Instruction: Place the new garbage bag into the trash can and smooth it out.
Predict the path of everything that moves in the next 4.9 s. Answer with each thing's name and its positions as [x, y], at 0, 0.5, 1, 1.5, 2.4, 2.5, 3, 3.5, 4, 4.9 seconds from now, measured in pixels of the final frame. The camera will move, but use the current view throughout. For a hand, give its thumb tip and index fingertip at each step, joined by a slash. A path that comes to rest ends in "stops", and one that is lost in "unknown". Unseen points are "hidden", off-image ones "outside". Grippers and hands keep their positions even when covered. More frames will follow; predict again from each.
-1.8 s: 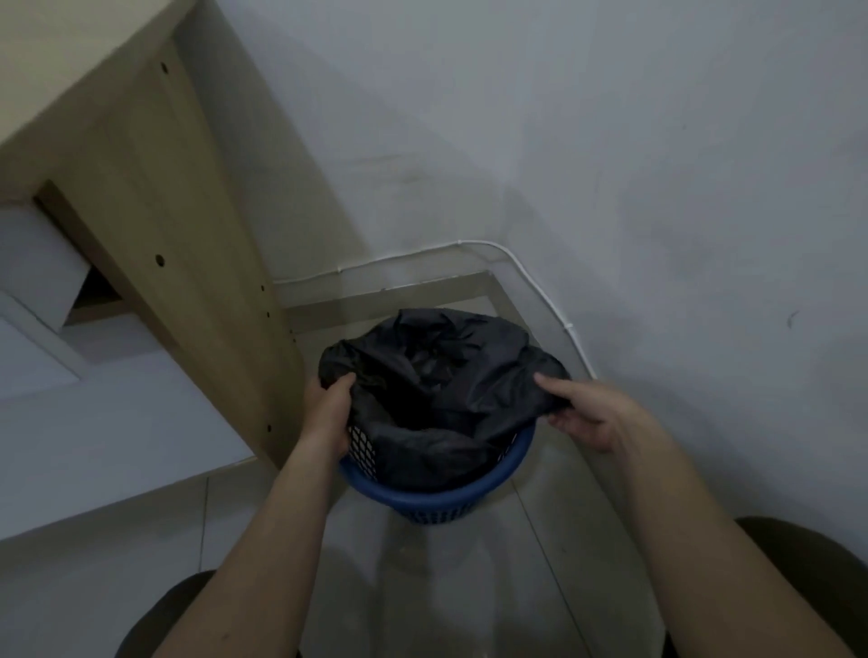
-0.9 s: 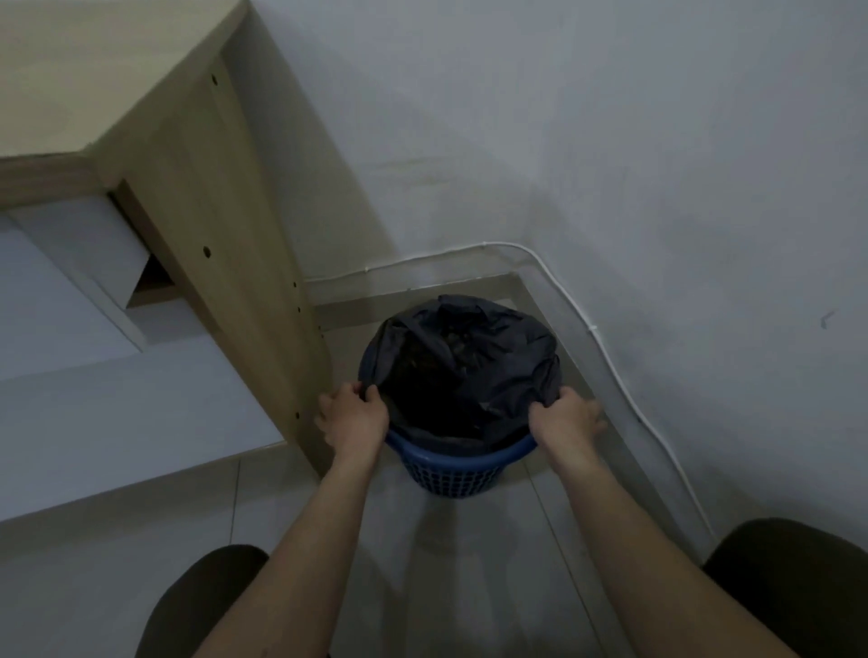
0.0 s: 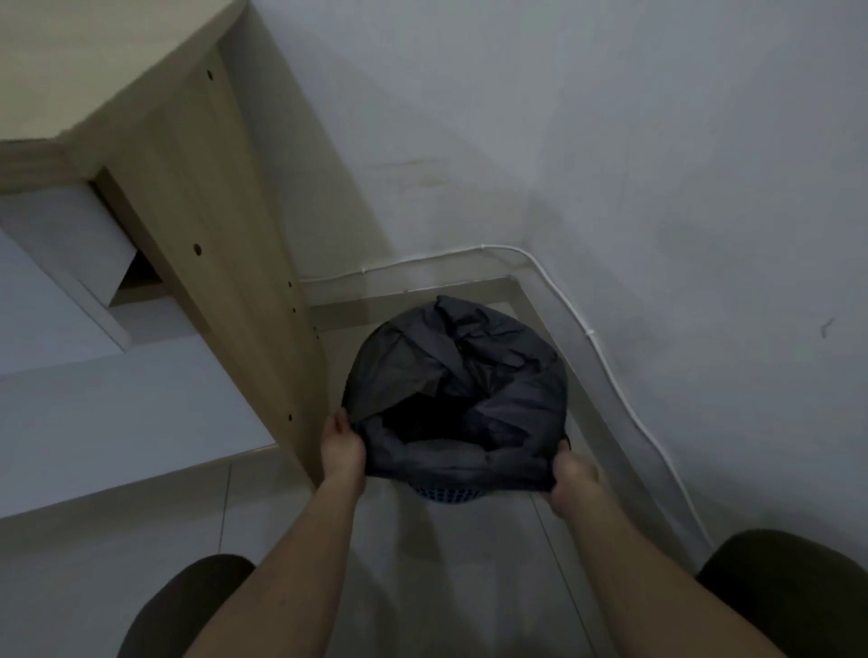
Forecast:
black garbage bag: [457, 396] [453, 401] [463, 390] [456, 388] [453, 388] [452, 384] [453, 383] [456, 382] [454, 365] [455, 376]
blue mesh trash can: [454, 427] [450, 424] [460, 416] [453, 421] [453, 421] [453, 421] [452, 423] [456, 418] [453, 390] [455, 399]
left hand: [345, 417]/[353, 416] [354, 417]/[363, 418] [361, 343]/[374, 368] [434, 356]/[437, 339] [371, 428]/[372, 448] [377, 428]/[389, 431] [380, 442]/[391, 431] [386, 396]/[377, 402] [382, 410]/[364, 392] [358, 393]/[355, 387]
right hand: [560, 440]/[550, 453] [536, 402]/[541, 416] [564, 383]/[554, 392] [468, 380]/[466, 364] [524, 454]/[513, 444] [517, 451]/[507, 444] [523, 457]/[518, 447] [509, 425]/[523, 417] [508, 436]/[526, 424] [440, 436]/[453, 421]

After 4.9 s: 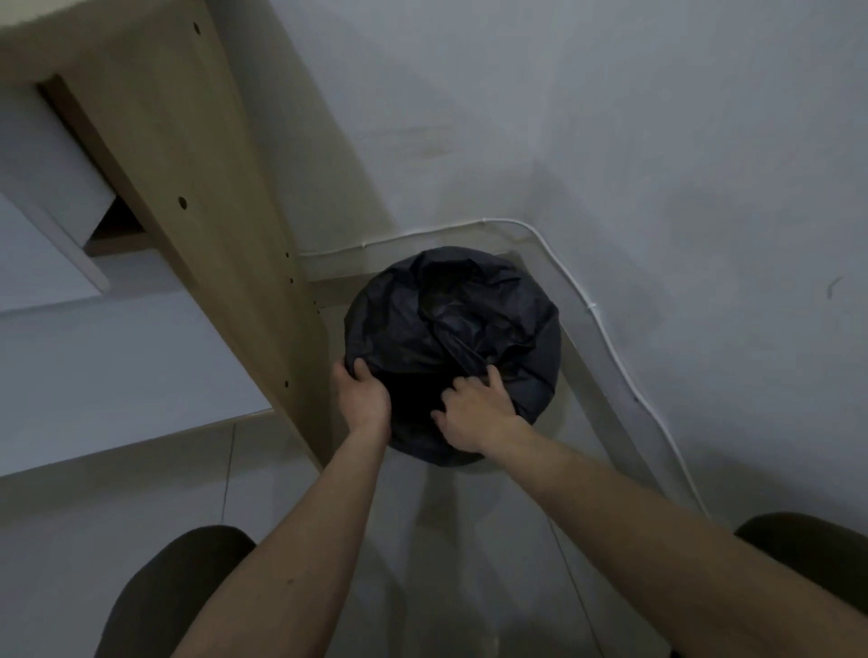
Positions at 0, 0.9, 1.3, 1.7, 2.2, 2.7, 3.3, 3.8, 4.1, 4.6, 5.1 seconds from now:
black garbage bag: [452, 346] [468, 340] [471, 361] [479, 342] [481, 375] [486, 375] [467, 352] [475, 380] [490, 382] [479, 360] [478, 385]
blue mesh trash can: [452, 369] [468, 357] [471, 376] [479, 363] [481, 390] [486, 391] [467, 373] [474, 395] [487, 395] [480, 379] [477, 398]
left hand: [354, 362]/[352, 357] [383, 379]/[370, 381] [368, 352]/[366, 349] [387, 369]/[366, 383] [375, 372]/[372, 367] [380, 356]/[388, 360] [380, 379]/[367, 384] [372, 362]/[376, 369] [387, 359]/[389, 372] [397, 352]/[361, 346] [377, 365]/[376, 373]
right hand: [436, 405]/[449, 391] [419, 459]/[419, 419] [430, 417]/[460, 413] [420, 452]/[416, 423] [475, 403]/[488, 384] [399, 414]/[413, 405] [402, 458]/[408, 415] [490, 426]/[495, 407] [458, 457]/[468, 458] [402, 460]/[403, 411] [489, 439]/[496, 405]

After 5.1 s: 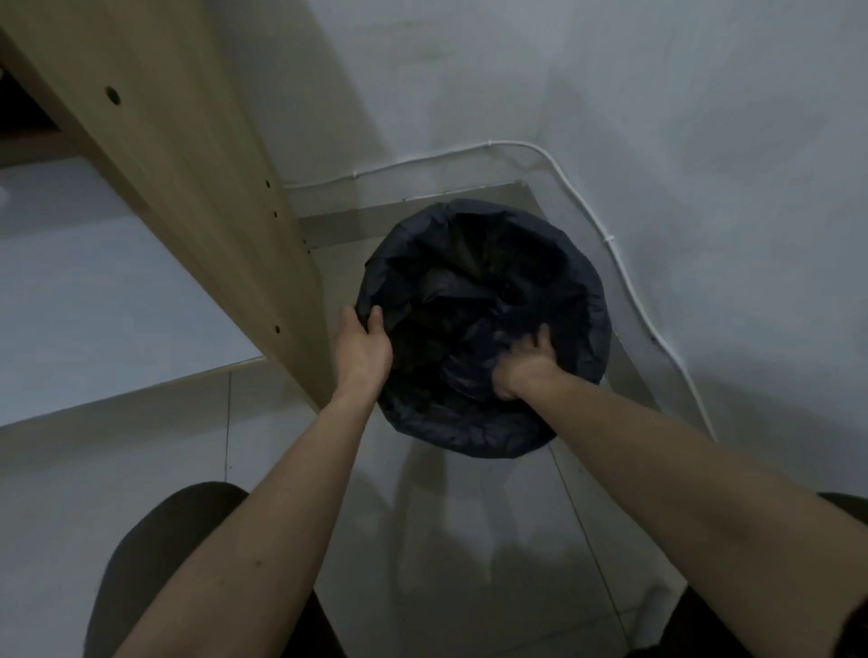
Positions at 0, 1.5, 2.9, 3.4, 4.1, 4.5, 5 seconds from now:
black garbage bag: [483, 326] [435, 319] [435, 310] [437, 318] [435, 312] [436, 316] [434, 309]
blue mesh trash can: [483, 339] [437, 344] [439, 354] stops
left hand: [372, 305]/[372, 314] [351, 339]/[340, 351] [384, 406]/[394, 390] [389, 409]/[388, 396] [400, 402]/[406, 384] [400, 403]/[411, 386] [402, 396]/[420, 389]
right hand: [495, 382]/[501, 346] [515, 349]/[526, 345] [488, 387]/[475, 380] [489, 400]/[487, 391] [481, 392]/[467, 379] [486, 390]/[479, 380] [489, 381]/[476, 376]

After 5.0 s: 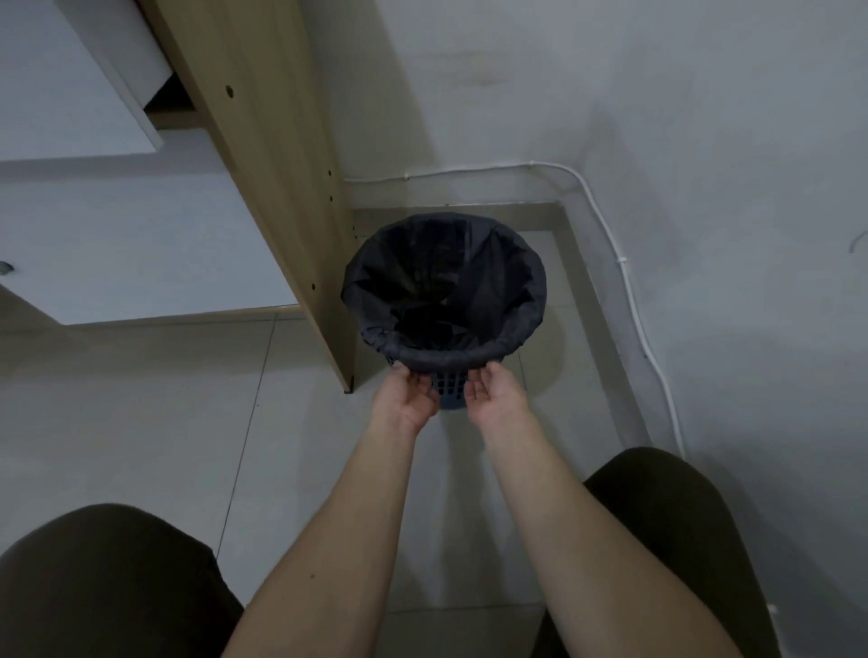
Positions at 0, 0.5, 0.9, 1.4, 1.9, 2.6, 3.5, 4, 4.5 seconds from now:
black garbage bag: [445, 290] [444, 288] [444, 291] [446, 294] [480, 294] [457, 307] [444, 300] stops
blue mesh trash can: [445, 331] [444, 329] [444, 332] [448, 337] [475, 336] [454, 344] [444, 338] stops
left hand: [406, 360]/[422, 356] [411, 339]/[427, 341] [408, 343]/[416, 349] [385, 336]/[391, 339] [383, 304]/[356, 305] [374, 324]/[375, 317] [401, 364]/[416, 363] [399, 362]/[413, 359] [412, 375]/[415, 363]
right hand: [482, 360]/[473, 355] [467, 343]/[467, 346] [459, 348]/[459, 356] [510, 330]/[511, 336] [474, 366]/[476, 363] [541, 325]/[561, 354] [469, 379]/[464, 381] [490, 370]/[481, 364] [487, 376]/[484, 364]

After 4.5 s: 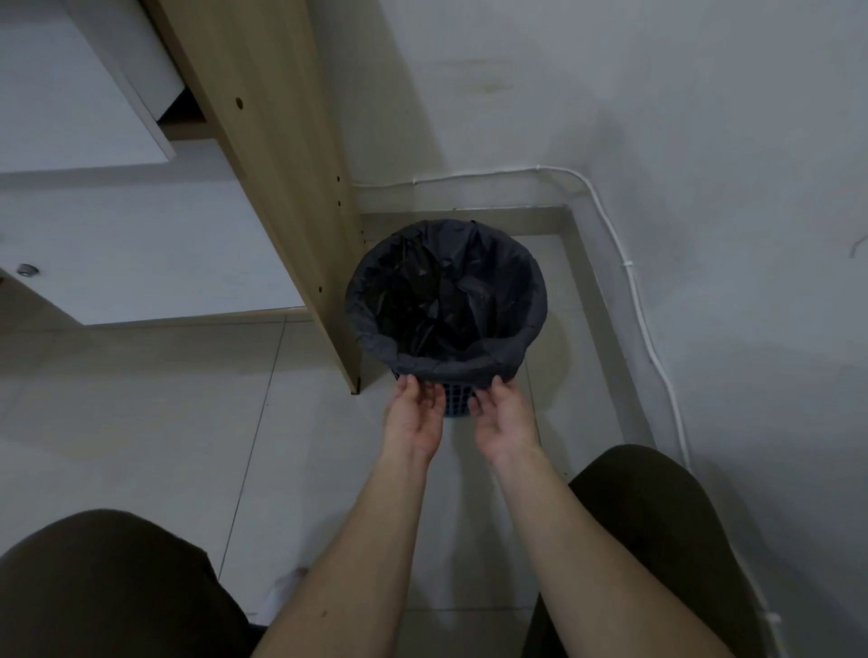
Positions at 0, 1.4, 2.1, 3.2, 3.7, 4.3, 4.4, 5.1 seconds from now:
left hand: [416, 377]/[420, 364] [404, 361]/[411, 350] [398, 362]/[406, 351] [415, 366]/[424, 359] [415, 369]/[416, 357] [440, 351]/[448, 351] [436, 354]/[444, 352] [425, 366]/[420, 362]
right hand: [491, 379]/[488, 366] [504, 354]/[491, 349] [506, 354]/[492, 347] [502, 354]/[490, 353] [492, 371]/[481, 360] [504, 340]/[486, 353] [496, 345]/[488, 351] [508, 341]/[525, 370]

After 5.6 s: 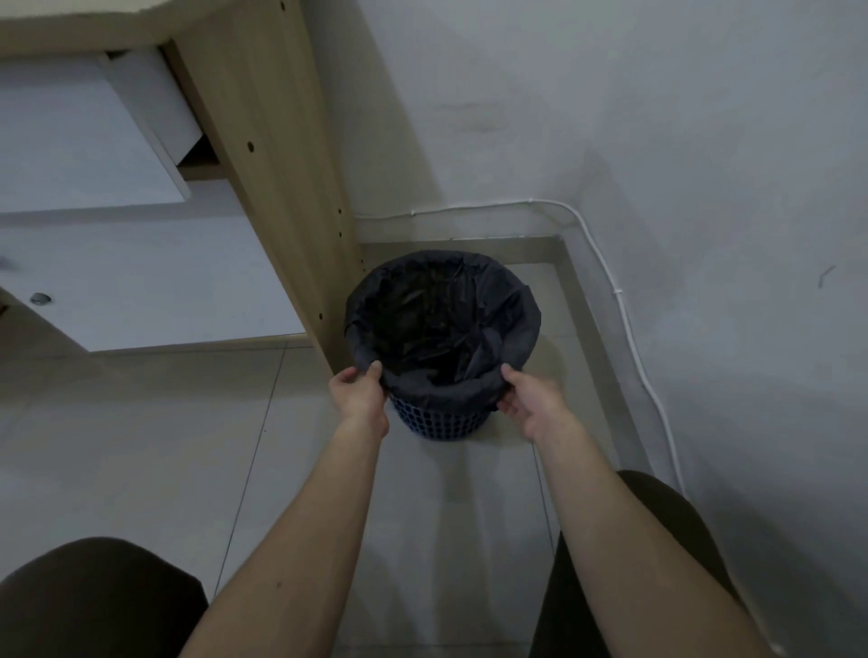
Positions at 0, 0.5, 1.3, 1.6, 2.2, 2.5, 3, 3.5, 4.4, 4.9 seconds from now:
left hand: [379, 367]/[361, 370] [359, 338]/[334, 323] [400, 406]/[408, 401] [407, 409]/[412, 396] [415, 399]/[428, 389] [410, 393]/[421, 385] [394, 395]/[399, 384] [389, 397]/[404, 385] [408, 407]/[406, 385] [401, 381]/[407, 377]
right hand: [496, 368]/[498, 371] [443, 389]/[443, 389] [486, 392]/[473, 395] [484, 404]/[479, 398] [485, 385]/[471, 383] [473, 392]/[465, 388] [500, 381]/[490, 378] [506, 379]/[492, 379] [482, 394]/[484, 375] [483, 364]/[475, 377]

